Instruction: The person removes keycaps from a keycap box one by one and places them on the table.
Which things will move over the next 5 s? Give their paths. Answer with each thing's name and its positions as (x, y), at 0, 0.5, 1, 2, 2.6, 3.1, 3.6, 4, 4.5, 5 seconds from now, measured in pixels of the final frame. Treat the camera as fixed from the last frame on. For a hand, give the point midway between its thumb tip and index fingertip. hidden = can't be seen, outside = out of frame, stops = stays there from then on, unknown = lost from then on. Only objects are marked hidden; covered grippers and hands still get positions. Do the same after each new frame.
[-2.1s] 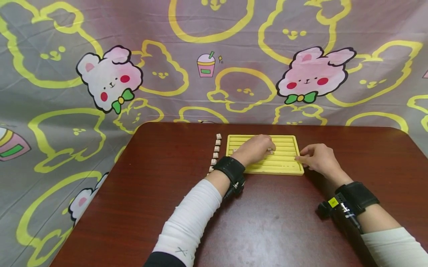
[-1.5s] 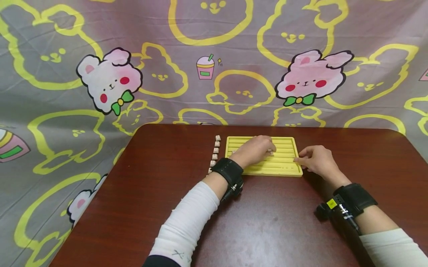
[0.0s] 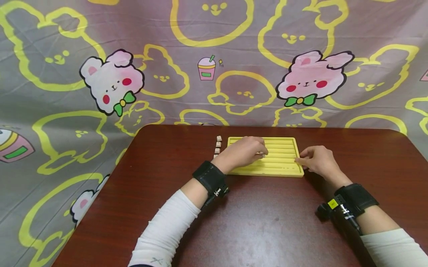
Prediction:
small beige keycap: (263, 156) (258, 158) (255, 159) (241, 163) (234, 165) (229, 166) (225, 170) (221, 174) (215, 177) (212, 180)
left hand: (254, 156) (250, 159) (247, 159) (233, 164) (225, 166) (221, 167) (217, 170) (213, 173) (207, 176) (205, 181)

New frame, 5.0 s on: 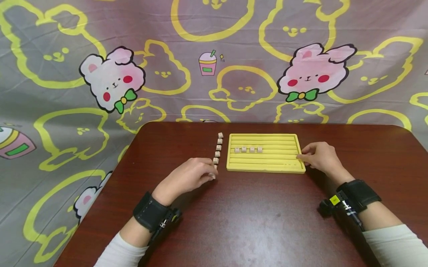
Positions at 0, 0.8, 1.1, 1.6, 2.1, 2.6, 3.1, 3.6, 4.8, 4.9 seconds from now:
small beige keycap: (213, 177) (211, 183) (211, 184) (209, 186) (209, 186) (209, 186) (209, 184) (209, 184) hidden hidden
left hand: (206, 177) (204, 183) (204, 184) (203, 185) (203, 185) (203, 185) (204, 180) (218, 168) (251, 148) (252, 148)

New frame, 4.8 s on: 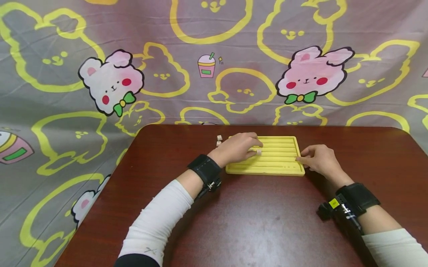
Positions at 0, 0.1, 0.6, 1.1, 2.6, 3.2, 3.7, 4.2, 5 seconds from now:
small beige keycap: (259, 153) (259, 153) (259, 153) (261, 151) (260, 152) (257, 152) (256, 153) (253, 155) (247, 161)
left hand: (250, 151) (251, 150) (253, 150) (253, 151) (249, 153) (248, 152) (248, 154) (245, 156) (238, 162)

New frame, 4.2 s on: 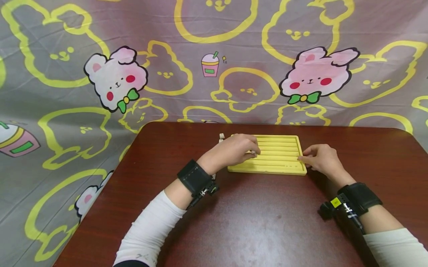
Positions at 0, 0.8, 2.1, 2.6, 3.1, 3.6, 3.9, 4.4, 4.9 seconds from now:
small beige keycap: (255, 154) (248, 160) (240, 168) (237, 171) (233, 176) (230, 180) (226, 185) (218, 189) (214, 192)
left hand: (247, 156) (240, 161) (231, 170) (228, 173) (224, 176) (221, 180) (218, 184) (211, 188) (207, 191)

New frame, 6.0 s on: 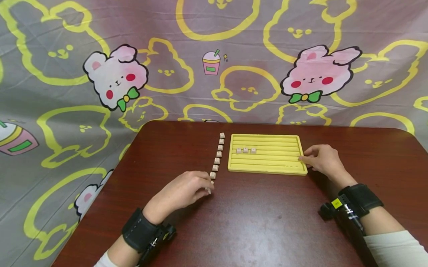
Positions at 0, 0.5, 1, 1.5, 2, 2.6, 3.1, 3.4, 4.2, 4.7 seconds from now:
left hand: (203, 191) (203, 192) (203, 193) (203, 193) (202, 193) (202, 194) (202, 194) (205, 190) (227, 175) (234, 165)

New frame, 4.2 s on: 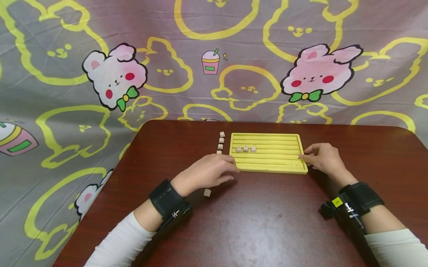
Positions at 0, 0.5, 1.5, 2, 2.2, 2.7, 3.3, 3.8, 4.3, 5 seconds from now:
left hand: (226, 174) (234, 164) (248, 149) (247, 149) (247, 149) (246, 150) (244, 150) (243, 153) stops

